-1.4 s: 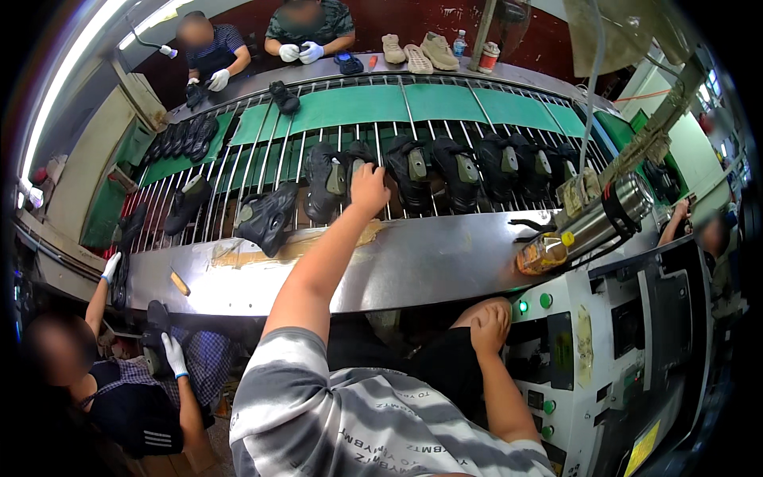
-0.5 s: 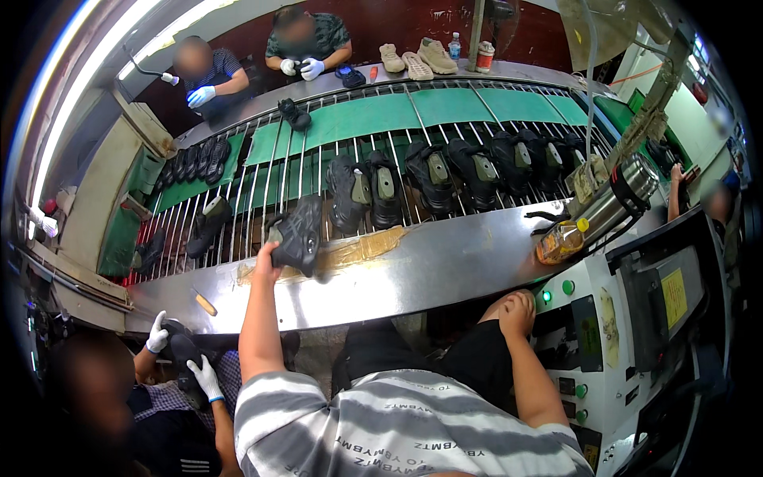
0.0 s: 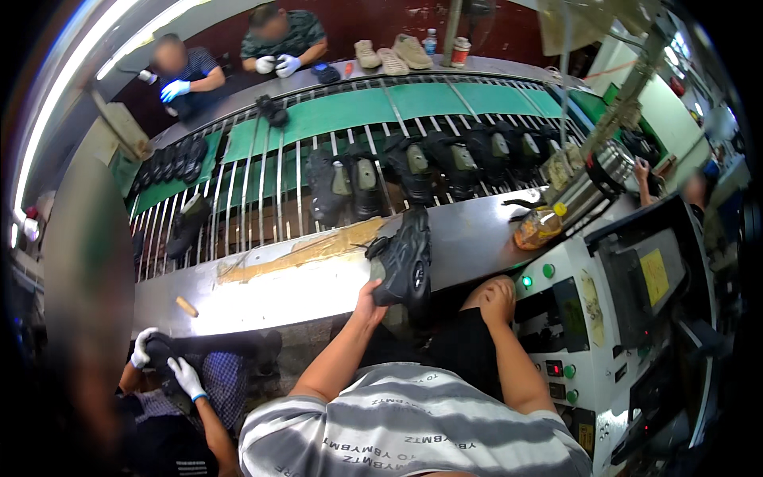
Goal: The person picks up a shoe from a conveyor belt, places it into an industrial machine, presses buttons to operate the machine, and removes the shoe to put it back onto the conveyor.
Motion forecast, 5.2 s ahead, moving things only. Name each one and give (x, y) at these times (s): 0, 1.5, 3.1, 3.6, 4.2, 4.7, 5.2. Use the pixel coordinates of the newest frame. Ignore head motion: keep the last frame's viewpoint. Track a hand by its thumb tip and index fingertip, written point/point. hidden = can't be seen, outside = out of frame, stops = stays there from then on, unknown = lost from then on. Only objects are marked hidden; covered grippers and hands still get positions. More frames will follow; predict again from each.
black sneaker on a green last: (403, 260) (289, 199) stops
black sneaker on a green last: (365, 181) (365, 181) (365, 181) (365, 181) (365, 181) (387, 165) (366, 175)
black sneaker on a green last: hidden (632, 414) (488, 329) (514, 337) (506, 337) (509, 339) (504, 335)
left hand: (376, 279)/(385, 273) (458, 318)/(464, 306) (366, 195)/(364, 179) (330, 181)/(333, 175) (374, 192)/(368, 176) (401, 176)/(402, 171) (367, 171)/(371, 167)
right hand: (487, 294)/(491, 290) (621, 393)/(627, 402) (520, 345)/(497, 329) (522, 356)/(502, 349) (522, 355)/(495, 346) (518, 357)/(497, 351) (525, 358)/(497, 344)

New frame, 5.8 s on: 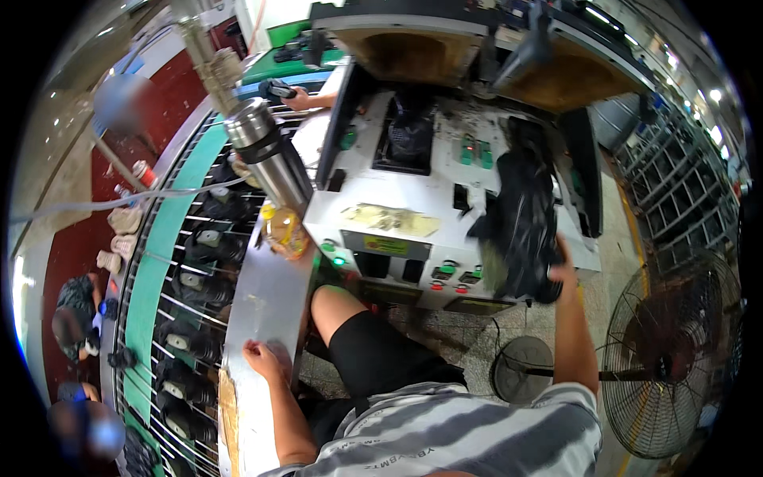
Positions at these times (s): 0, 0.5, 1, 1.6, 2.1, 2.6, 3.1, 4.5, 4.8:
black sneaker on a green last: (522, 227) (547, 151) (544, 158) (544, 158) hidden hidden hidden hidden hidden
black sneaker on a green last: (411, 125) (411, 125) (411, 125) (411, 125) (421, 123) (432, 125) (201, 386) (181, 424) (182, 422)
left hand: (260, 344)/(250, 338) (277, 337)/(278, 337) (424, 305)/(426, 300) (349, 307)/(352, 306) (272, 431)/(273, 429) (278, 379)/(276, 375) (236, 431)/(221, 419) (200, 425)/(193, 441) (200, 425)/(193, 440)
right hand: (549, 273)/(551, 228) (542, 156)/(549, 135) (572, 222)/(579, 217) (469, 259)/(477, 246) (409, 112)/(445, 108) (406, 154)/(435, 145) (241, 397)/(223, 388) (263, 316)/(268, 313) (263, 317)/(268, 314)

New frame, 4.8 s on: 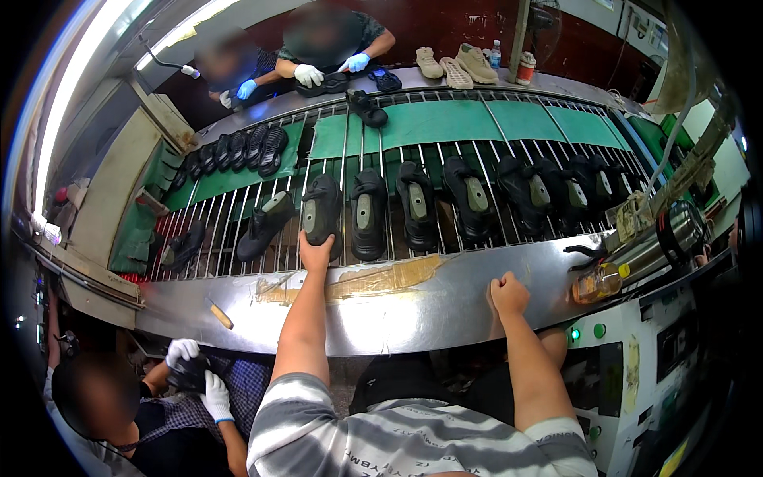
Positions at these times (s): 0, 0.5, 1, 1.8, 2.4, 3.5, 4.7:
black sneaker on a green last: (367, 215) (367, 215) (372, 211) (402, 218) stops
black sneaker on a green last: hidden hidden hidden hidden hidden (672, 440) (393, 283)
black sneaker on a green last: (321, 212) (323, 212) (343, 222) stops
left hand: (331, 237)/(303, 230) (331, 236)/(304, 224) (380, 223)/(355, 206) (411, 257)/(381, 240) (482, 308)/(474, 281) (477, 302)/(471, 278) (349, 354)/(378, 299)
right hand: (500, 280)/(504, 285) (497, 281)/(503, 285) (495, 280)/(500, 284) (493, 281)/(498, 284) (495, 297)/(499, 297) (667, 443)/(675, 453) (420, 371)/(417, 328)

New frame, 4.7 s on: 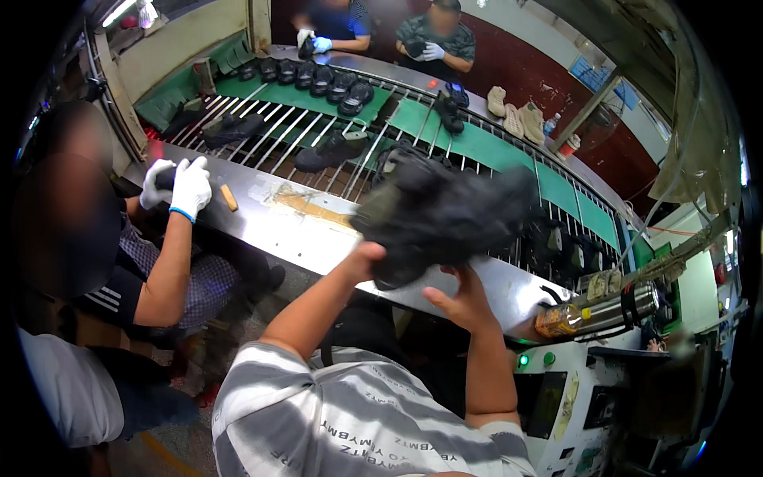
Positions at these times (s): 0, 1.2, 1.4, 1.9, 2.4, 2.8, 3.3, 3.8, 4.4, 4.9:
black sneaker on a green last: (439, 217) (319, 206) stops
black sneaker on a green last: hidden (519, 167) (519, 167) (519, 167) (519, 167) (519, 167) (511, 169) (548, 185) (564, 440) outside
left hand: (379, 257)/(412, 230) (307, 150)/(307, 154) (315, 162)/(315, 165) (322, 160)/(322, 162) (471, 159)/(471, 162) (522, 188)/(517, 187) (525, 189)/(522, 190) (553, 166)/(543, 173) (612, 402)/(596, 385) (484, 410)/(479, 403)
right hand: (430, 297)/(440, 261) (576, 326)/(575, 331) (579, 330)/(578, 334) (576, 330)/(575, 332) (574, 333)/(574, 340) (577, 343)/(574, 350) (577, 342)/(572, 349) (576, 333)/(574, 337) (455, 390)/(492, 376) outside

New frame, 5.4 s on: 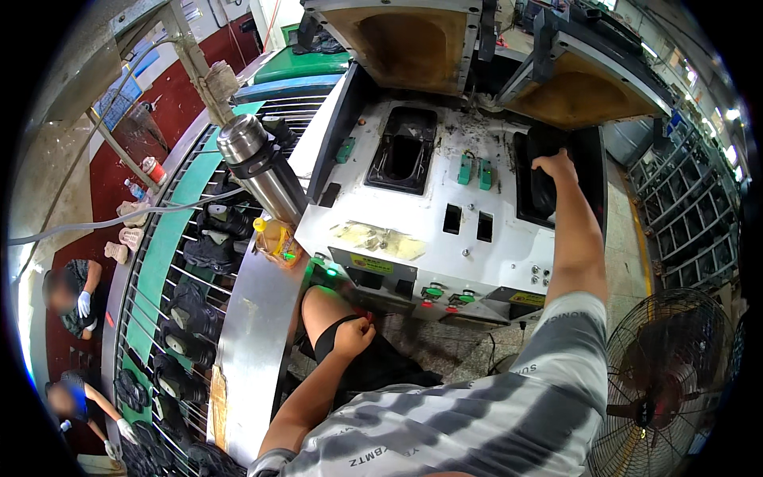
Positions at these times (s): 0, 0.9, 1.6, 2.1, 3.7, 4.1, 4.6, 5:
black sneaker on a green last: (546, 171) (546, 191) stops
black sneaker on a green last: hidden hidden hidden hidden (177, 459) (223, 427) (412, 134) (388, 143)
left hand: (374, 326)/(366, 331) (449, 309)/(451, 309) (230, 476)/outside (243, 468)/(232, 474) outside/(205, 448) (296, 365)/(340, 357) (263, 356)/(266, 356) (261, 359)/(265, 359)
right hand: (541, 162)/(567, 145) (570, 310)/(557, 317) (283, 325)/(294, 330) (268, 372)/(278, 369) (254, 410)/(248, 408) (355, 348)/(299, 309) (431, 117)/(455, 97) (404, 125)/(430, 111)

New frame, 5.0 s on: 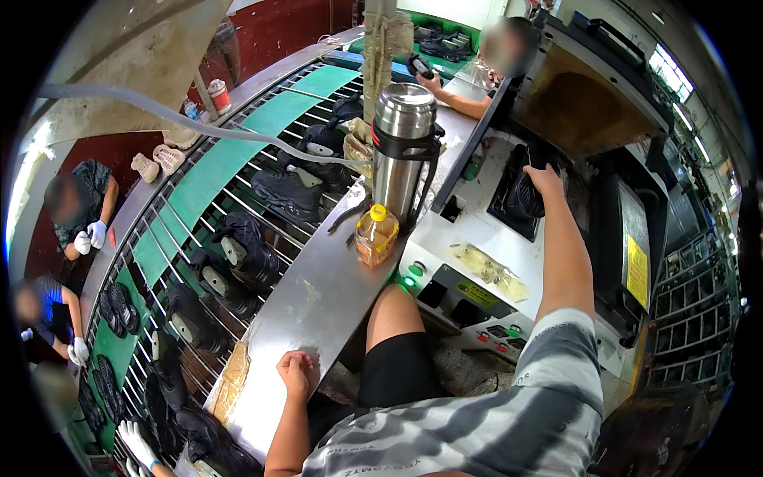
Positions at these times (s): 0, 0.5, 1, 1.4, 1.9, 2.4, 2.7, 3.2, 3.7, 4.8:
black sneaker on a green last: (217, 444) (217, 444) (217, 444) (217, 444) (217, 444) (217, 444) (217, 444) (217, 444) (217, 444) (230, 454)
black sneaker on a green last: hidden hidden hidden hidden hidden (626, 275) (626, 275) (626, 275) (625, 264) (638, 289)
black sneaker on a green last: (525, 185) (570, 225) (570, 225) hidden hidden hidden hidden hidden hidden hidden
left hand: (297, 354)/(303, 355) (396, 278)/(402, 270) (315, 313)/(319, 312) (316, 324)/(319, 323) (318, 325)/(321, 324) (317, 327)/(319, 325) (314, 328)/(317, 327) (318, 332)/(321, 332) (273, 364)/(276, 361) (254, 476)/(223, 469)
right hand: (527, 169)/(548, 164) (529, 326)/(532, 324) (546, 306)/(551, 301) (545, 308)/(552, 301) (545, 308)/(552, 302) (545, 310)/(552, 304) (546, 311)/(553, 304) (548, 312)/(555, 305) (613, 261)/(635, 254) (612, 296)/(622, 302)

